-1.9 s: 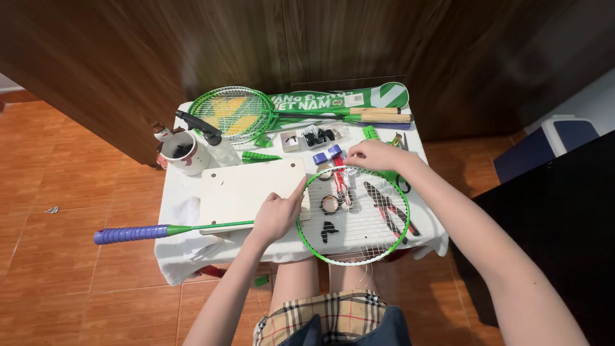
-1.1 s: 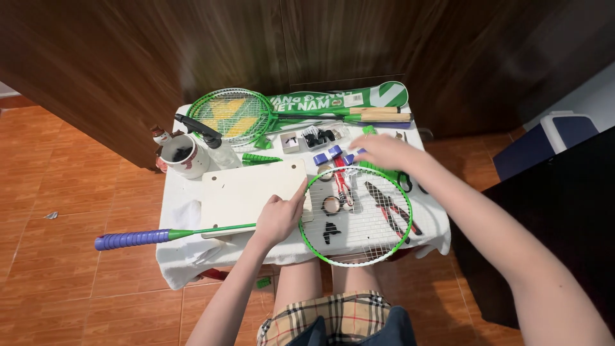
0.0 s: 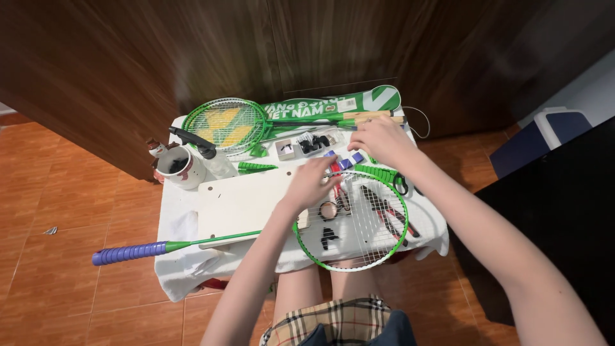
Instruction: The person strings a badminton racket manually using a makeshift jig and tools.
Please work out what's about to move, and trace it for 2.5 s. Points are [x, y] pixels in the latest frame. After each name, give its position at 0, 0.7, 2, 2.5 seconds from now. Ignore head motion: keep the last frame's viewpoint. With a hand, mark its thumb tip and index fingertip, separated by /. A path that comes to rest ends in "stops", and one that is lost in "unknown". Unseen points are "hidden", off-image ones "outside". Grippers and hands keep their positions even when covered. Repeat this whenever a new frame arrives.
white racket string: [415, 117] [351, 167] [347, 187] [342, 186]
left hand: [340, 178]/[335, 156] [341, 152]/[342, 162] [330, 156]/[332, 163] [329, 157]/[332, 164]
right hand: [349, 148]/[356, 145] [366, 174]/[364, 177] [376, 226]/[364, 228] [371, 210]/[359, 211]

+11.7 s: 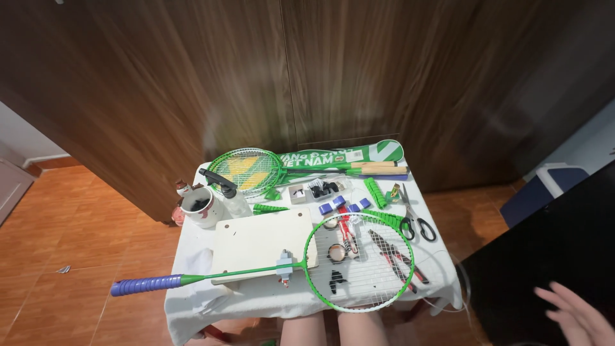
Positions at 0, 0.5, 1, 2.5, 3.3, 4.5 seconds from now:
white racket string: hidden [474, 329] [430, 273] [344, 206] stops

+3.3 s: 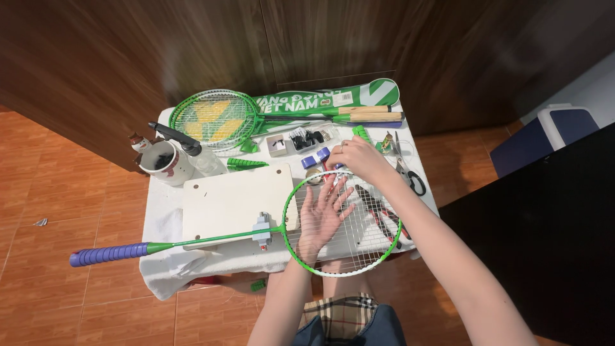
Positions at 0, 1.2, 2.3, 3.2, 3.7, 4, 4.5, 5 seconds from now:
white racket string: [330, 171] [333, 172] [329, 185] [330, 190] [329, 191] [329, 195] [329, 198] [327, 201]
left hand: [307, 185]/[334, 174] [301, 186]/[334, 175] [297, 195]/[329, 186] [296, 200]/[332, 192] [291, 207]/[325, 193] [290, 209]/[327, 197] [292, 207]/[330, 200] [292, 213]/[328, 201]
right hand: [338, 164]/[334, 167] [333, 167]/[332, 165] [333, 188]/[331, 185] [331, 194]/[335, 190] [330, 196]/[337, 191] [329, 200]/[329, 197] [329, 203]/[329, 203] [326, 207]/[335, 204]

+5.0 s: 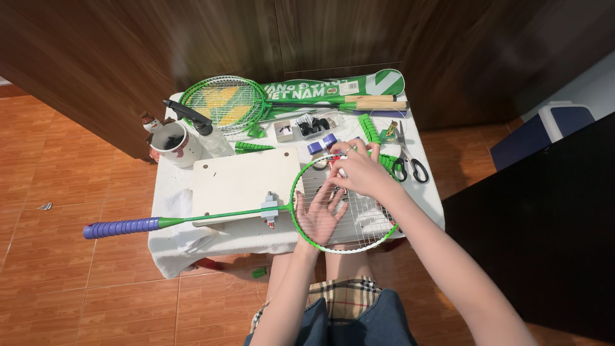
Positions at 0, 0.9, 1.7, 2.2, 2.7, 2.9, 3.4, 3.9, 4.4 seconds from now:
white racket string: [332, 180] [330, 182] [329, 187] [322, 191] [333, 187] [332, 190] [325, 195] [327, 195] [330, 203]
left hand: [297, 191]/[332, 182] [293, 194]/[329, 185] [292, 200]/[325, 189] [289, 199]/[321, 193] [291, 199]/[329, 190] [291, 200]/[328, 192] [293, 205]/[322, 193] [291, 207]/[325, 196] [292, 207]/[327, 202]
right hand: [331, 185]/[339, 182] [332, 185]/[333, 183] [332, 190]/[334, 187] [323, 196]/[325, 194] [337, 191]/[334, 190] [334, 196]/[331, 194] [325, 199]/[335, 194] [329, 198]/[335, 194] [333, 208]/[331, 207]

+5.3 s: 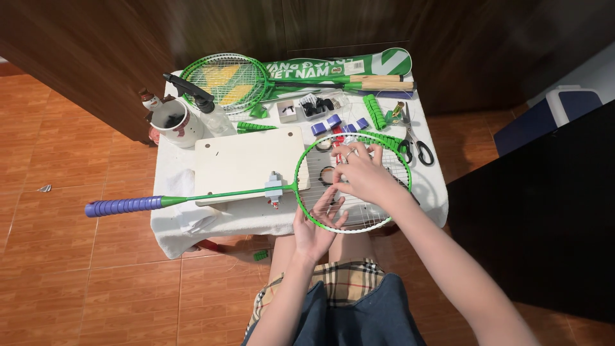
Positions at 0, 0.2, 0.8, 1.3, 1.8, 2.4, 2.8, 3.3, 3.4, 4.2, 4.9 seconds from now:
white racket string: [334, 187] [336, 188] [337, 193] [339, 195] [340, 200] [337, 199] [336, 200] [338, 202] [337, 203] [330, 206] [324, 212]
left hand: [300, 198]/[333, 187] [301, 199]/[336, 190] [304, 199]/[339, 194] [305, 205]/[336, 195] [308, 207]/[339, 200] [308, 206]/[340, 201] [309, 207]/[340, 200] [308, 212]/[340, 206] [308, 212]/[340, 206] [308, 207]/[335, 207] [308, 207]/[335, 205]
right hand: [336, 189]/[344, 184] [338, 192]/[342, 187] [342, 197]/[340, 198] [340, 199]/[346, 195] [344, 203]/[344, 201] [338, 203]/[341, 196] [338, 203]/[339, 195] [339, 205]/[337, 198] [340, 207]/[338, 201] [344, 208]/[339, 204] [340, 210]/[332, 208]

